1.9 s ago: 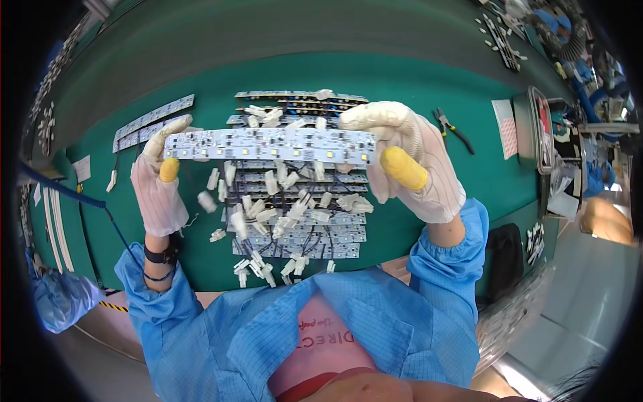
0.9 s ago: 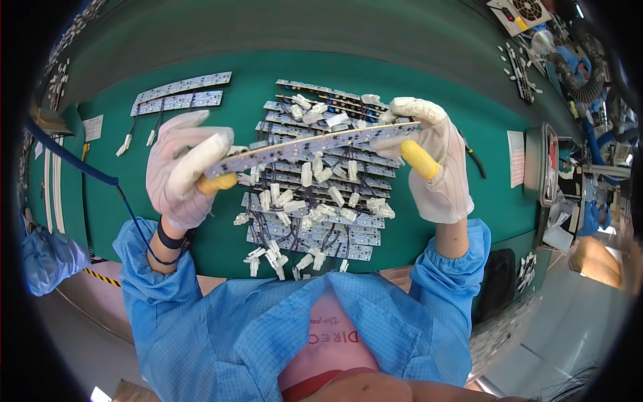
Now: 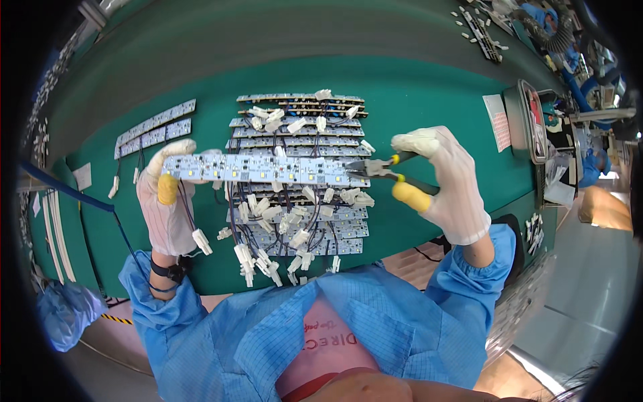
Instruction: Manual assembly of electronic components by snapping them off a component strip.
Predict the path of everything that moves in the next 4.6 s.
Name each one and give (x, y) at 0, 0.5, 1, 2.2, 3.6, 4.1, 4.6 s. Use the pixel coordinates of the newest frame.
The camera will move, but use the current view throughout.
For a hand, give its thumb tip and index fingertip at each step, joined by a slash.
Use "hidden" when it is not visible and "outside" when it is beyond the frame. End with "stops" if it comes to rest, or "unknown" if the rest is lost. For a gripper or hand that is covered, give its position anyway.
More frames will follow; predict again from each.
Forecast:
long white LED circuit strip with wired connectors: (265, 169) (267, 165) (268, 140) (269, 136) (273, 134) (167, 99) (154, 112)
yellow and black cutting pliers: (390, 168) (396, 144) (444, 110) stops
long white LED circuit strip with wired connectors: hidden hidden hidden hidden hidden (304, 100) (287, 66)
left hand: (168, 161)/(189, 141) (170, 161)/(188, 141) (172, 159)/(187, 132) (188, 155)/(182, 122) (168, 149)/(191, 131) (111, 123)/(116, 108) (164, 138)/(214, 101)
right hand: (394, 181)/(402, 143) (394, 159)/(396, 133) (386, 129)/(352, 108) (365, 132)/(352, 104) (380, 116)/(352, 120) (382, 92)/(378, 58) (394, 84)/(387, 72)

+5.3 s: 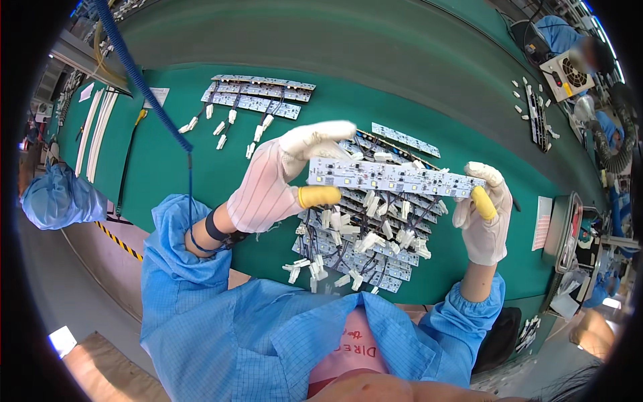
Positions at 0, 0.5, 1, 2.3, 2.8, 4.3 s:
long white LED circuit strip with wired connectors: (396, 179) (396, 176) (396, 180) (395, 169) (387, 169) (393, 162)
left hand: (341, 199)/(351, 133) (332, 191)/(331, 146) (309, 166)/(313, 130) (315, 150)/(323, 125) (316, 174)/(324, 131) (309, 122)/(322, 116)
right hand: (485, 190)/(467, 165) (488, 201)/(469, 167) (489, 224)/(467, 177) (491, 214)/(465, 170) (492, 206)/(466, 166) (487, 186)/(458, 184)

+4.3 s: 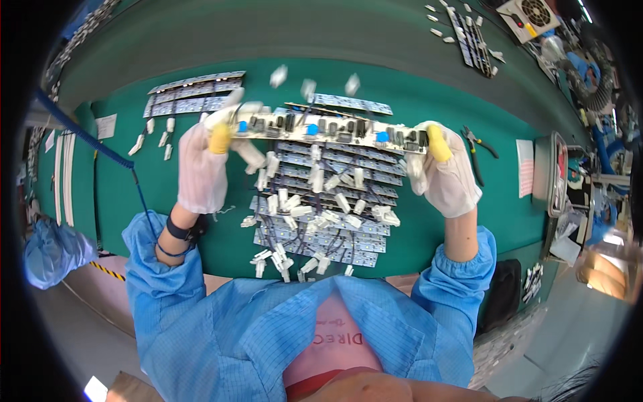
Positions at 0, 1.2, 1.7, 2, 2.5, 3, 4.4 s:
long white LED circuit strip with wired connectors: (327, 131) (200, 75) stops
medium-length white LED circuit strip: (352, 104) (371, 104) (329, 151) (334, 159) (331, 157) (333, 160) (327, 154)
left hand: (231, 112)/(251, 101) (288, 149)/(294, 140) (274, 153)/(288, 127) (285, 185)/(294, 125) (279, 178)/(289, 134) (277, 183)/(283, 124) (271, 173)/(272, 123)
right hand: (445, 136)/(413, 139) (406, 103)/(407, 86) (390, 161)/(411, 95) (393, 154)/(387, 137) (415, 161)/(401, 130) (419, 181)/(392, 137) (417, 176)/(386, 137)

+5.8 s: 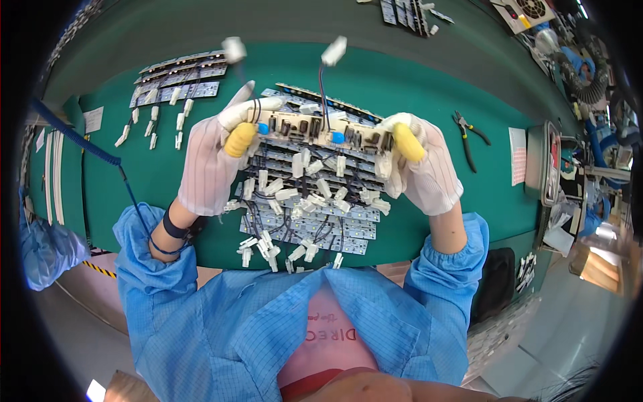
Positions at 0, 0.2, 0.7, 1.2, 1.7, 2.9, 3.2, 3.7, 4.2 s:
medium-length white LED circuit strip: (321, 132) (322, 129) (180, 58) hidden hidden hidden hidden hidden hidden
small stack of LED circuit strips: (177, 84) (177, 84) (177, 84) (165, 29) (127, 24) stops
bundle of LED circuit strips with white plugs: (404, 13) (404, 13) (404, 13) (404, 13) outside (340, 90) stops
short white LED circuit board: (442, 16) (442, 16) (442, 16) (442, 16) (442, 16) (442, 16) (326, 19) (326, 159) (324, 167)
left hand: (257, 132)/(263, 109) (257, 117)/(275, 113) (153, 55)/(158, 49) (152, 44)/(150, 30) (322, 120)/(329, 110) (304, 109)/(311, 97) (239, 73)/(244, 37) (313, 187)/(311, 137) (305, 202)/(304, 147)
right hand: (401, 135)/(380, 136) (402, 131)/(375, 126) (377, 148)/(368, 104) (397, 140)/(384, 105) outside/(394, 1) (421, 17)/outside (342, 34)/(336, 13) (348, 173)/(346, 133) (351, 186)/(347, 142)

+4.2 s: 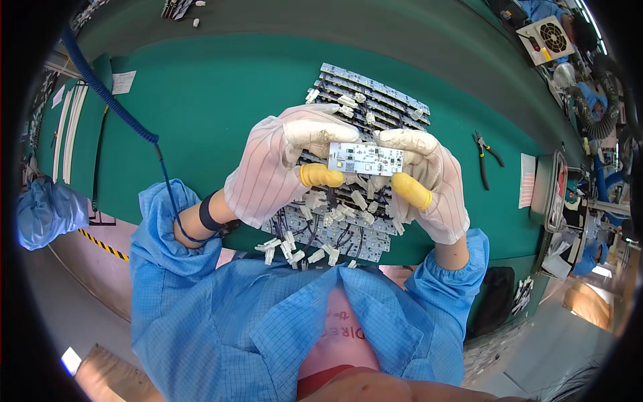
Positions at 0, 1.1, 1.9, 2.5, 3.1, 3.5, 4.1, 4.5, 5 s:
yellow and black cutting pliers: (484, 152) (484, 152) (490, 145) (495, 135) (389, 127) (447, 108) (485, 142) stops
short white LED circuit board: (366, 159) (369, 162) (386, 218) (401, 213) (347, 113) (357, 88) (371, 67) (372, 73) (310, 25)
left hand: (344, 189)/(349, 138) (345, 163)/(355, 128) (342, 191)/(335, 138) (358, 187)/(367, 157) (339, 154)/(344, 114) (337, 135)/(345, 91) (335, 122)/(341, 83) (334, 110)/(338, 84) (282, 36)/(286, 25)
right hand: (390, 179)/(385, 141) (479, 148)/(512, 124) (485, 147)/(487, 128) (485, 136)/(492, 123) (381, 155)/(392, 110) (443, 123)/(447, 102) (392, 124)/(389, 77) (391, 126)/(386, 91) (415, 100)/(418, 67)

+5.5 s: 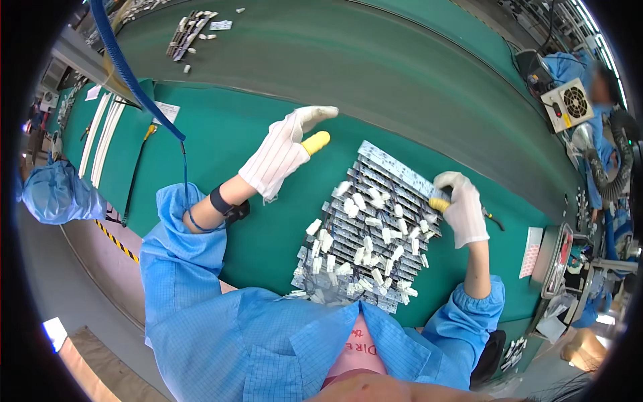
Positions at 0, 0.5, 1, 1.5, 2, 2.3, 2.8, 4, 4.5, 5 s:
long white LED circuit strip with wired connectors: (401, 171) (404, 197) (403, 188) (401, 186) (403, 189) (400, 186) (398, 179) (398, 175) (399, 174) (393, 176)
left hand: (326, 137)/(330, 110) (349, 215)/(356, 165) (345, 209)/(350, 163) (338, 197)/(342, 150) (333, 174)/(340, 138) (331, 150)/(331, 125) (332, 170)/(339, 133) (327, 142)/(336, 119) (342, 180)/(351, 149) (314, 135)/(331, 128)
right hand: (435, 197)/(440, 182) (460, 207)/(461, 186) (490, 204)/(474, 182) (480, 210)/(473, 189) (478, 220)/(471, 194) (489, 243)/(465, 197) (472, 210)/(466, 184) (471, 220)/(460, 186) (468, 194)/(455, 175) (469, 214)/(448, 198)

